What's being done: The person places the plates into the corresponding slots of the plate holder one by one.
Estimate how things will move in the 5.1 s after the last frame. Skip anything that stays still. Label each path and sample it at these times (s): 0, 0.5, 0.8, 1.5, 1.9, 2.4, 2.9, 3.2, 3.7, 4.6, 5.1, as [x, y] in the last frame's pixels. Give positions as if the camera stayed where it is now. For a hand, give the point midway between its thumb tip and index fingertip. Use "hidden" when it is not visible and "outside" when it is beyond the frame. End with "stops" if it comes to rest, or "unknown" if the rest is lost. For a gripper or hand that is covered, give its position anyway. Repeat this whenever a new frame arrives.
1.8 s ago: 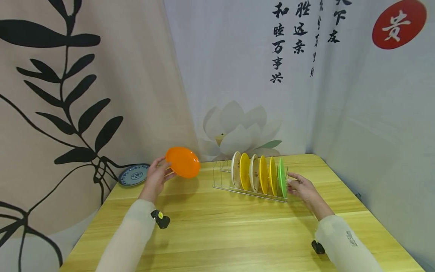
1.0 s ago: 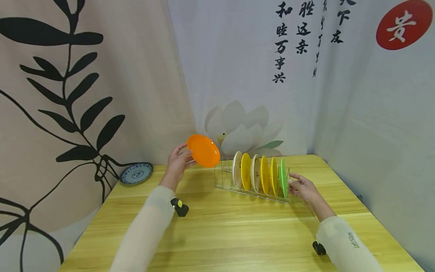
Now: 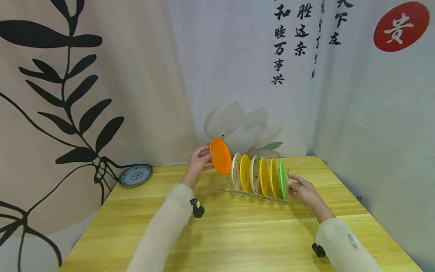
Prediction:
orange plate: [220, 156] [225, 161] [227, 169] stops
left hand: [208, 150] [215, 155] [213, 157] [193, 159] [169, 161] [140, 171] [130, 181] [129, 185] [126, 187] [133, 181] [132, 182]

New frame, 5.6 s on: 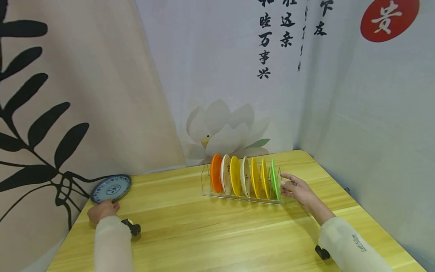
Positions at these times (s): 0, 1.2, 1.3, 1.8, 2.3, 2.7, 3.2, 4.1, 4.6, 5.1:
blue patterned plate: [111, 189] [127, 195] [129, 194] [141, 185] [158, 172] [170, 162] [188, 159] [201, 163] [206, 166] [207, 172]
left hand: [107, 201] [103, 202] [105, 200] [118, 186] [136, 172] [150, 163] [169, 158] [187, 160] [194, 164] [193, 171]

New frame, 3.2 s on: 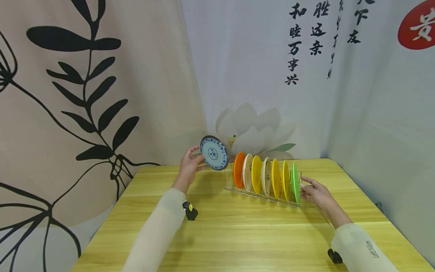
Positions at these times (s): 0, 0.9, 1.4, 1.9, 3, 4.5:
blue patterned plate: [214, 153] [225, 158] [230, 161] [230, 167] [230, 167] [229, 163]
left hand: [199, 151] [214, 155] [220, 159] [218, 165] [228, 170] [225, 171]

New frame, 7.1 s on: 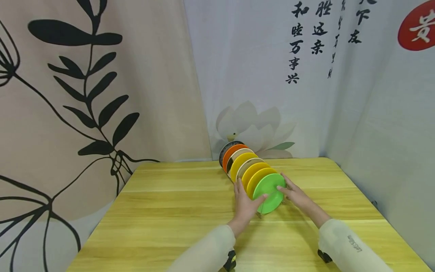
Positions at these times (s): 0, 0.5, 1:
orange plate: [230, 153] [233, 148] [236, 145]
blue patterned plate: [226, 150] [232, 143] [235, 140]
wire plate rack with plates: [250, 178] [245, 176] [241, 174]
left hand: [247, 185] [233, 182] [227, 181]
right hand: [276, 178] [265, 182] [256, 183]

